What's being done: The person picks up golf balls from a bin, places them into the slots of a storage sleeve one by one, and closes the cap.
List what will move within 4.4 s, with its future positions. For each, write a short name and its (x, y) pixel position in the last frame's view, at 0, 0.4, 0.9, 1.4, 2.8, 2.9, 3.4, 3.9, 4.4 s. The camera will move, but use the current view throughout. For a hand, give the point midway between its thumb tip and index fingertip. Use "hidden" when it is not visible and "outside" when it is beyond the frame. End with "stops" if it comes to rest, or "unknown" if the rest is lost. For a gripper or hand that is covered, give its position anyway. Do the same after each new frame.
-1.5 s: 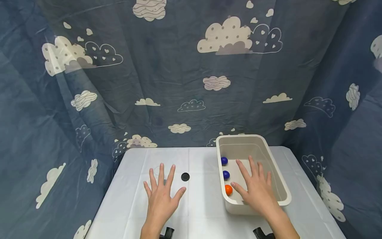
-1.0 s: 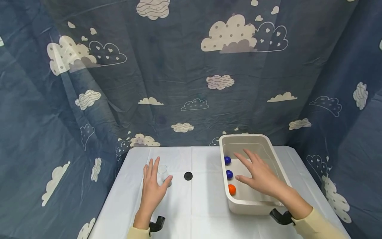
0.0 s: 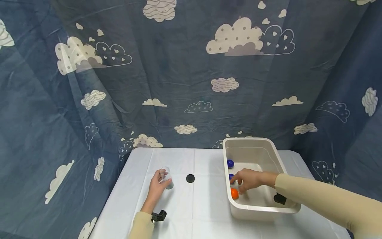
clear plastic tube sleeve: (167, 178) (172, 182) (176, 181) (183, 182) (200, 188) (200, 188) (199, 189) (195, 188) (190, 186)
orange golf ball: (235, 194) (235, 195) (238, 192) (244, 182) (216, 176) (215, 177) (205, 186) (188, 193) (184, 192)
left hand: (175, 173) (182, 175) (186, 175) (192, 176) (212, 184) (212, 184) (212, 186) (207, 184) (200, 181)
right hand: (240, 188) (239, 196) (244, 194) (248, 184) (220, 178) (219, 178) (215, 181) (220, 171) (240, 162)

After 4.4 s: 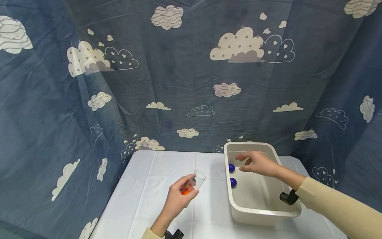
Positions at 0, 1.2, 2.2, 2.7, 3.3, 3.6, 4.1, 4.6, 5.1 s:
blue golf ball: (233, 183) (233, 181) (232, 173) (236, 176) (240, 166) (235, 162) (217, 170) (208, 178) (194, 188)
right hand: (241, 164) (241, 201) (236, 175) (242, 176) (243, 167) (237, 163) (221, 170) (214, 174) (222, 159)

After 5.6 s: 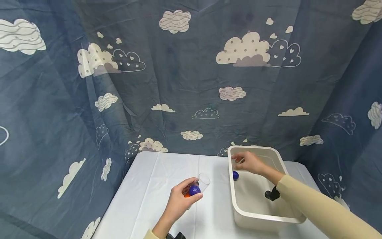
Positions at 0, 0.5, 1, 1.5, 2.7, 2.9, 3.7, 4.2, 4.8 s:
blue golf ball: (235, 175) (236, 174) (235, 175) (237, 177) (244, 162) (243, 159) (216, 172) (211, 179) (204, 186)
right hand: (238, 162) (239, 173) (239, 179) (241, 180) (246, 166) (245, 163) (222, 177) (216, 183) (215, 177)

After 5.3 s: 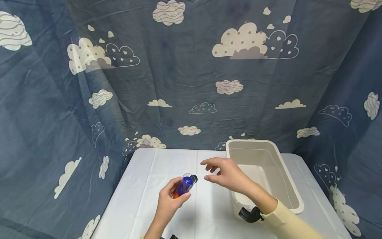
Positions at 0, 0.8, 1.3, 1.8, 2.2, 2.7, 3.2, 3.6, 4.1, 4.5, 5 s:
clear plastic tube sleeve: (183, 189) (170, 193) (173, 193) (174, 193) (175, 192) (178, 192) (184, 193) (190, 196) (191, 198) stops
black round cap: (194, 179) (194, 179) (192, 179) (194, 181) (192, 182) (194, 181) (200, 181) (202, 182) (203, 191) stops
orange golf ball: (177, 195) (165, 200) (167, 201) (168, 201) (169, 200) (172, 199) (178, 200) (184, 203) stops
blue golf ball: (182, 190) (170, 194) (172, 195) (172, 195) (174, 193) (177, 194) (183, 195) (189, 199) stops
blue golf ball: (187, 183) (173, 187) (176, 188) (177, 188) (177, 187) (181, 188) (188, 188) (195, 192) (195, 196) stops
left hand: (193, 185) (180, 188) (183, 189) (184, 189) (184, 189) (188, 189) (194, 189) (202, 193) (202, 195) stops
right hand: (208, 171) (195, 175) (198, 178) (200, 181) (196, 183) (197, 181) (200, 181) (201, 183) (202, 193) (202, 198) (202, 194)

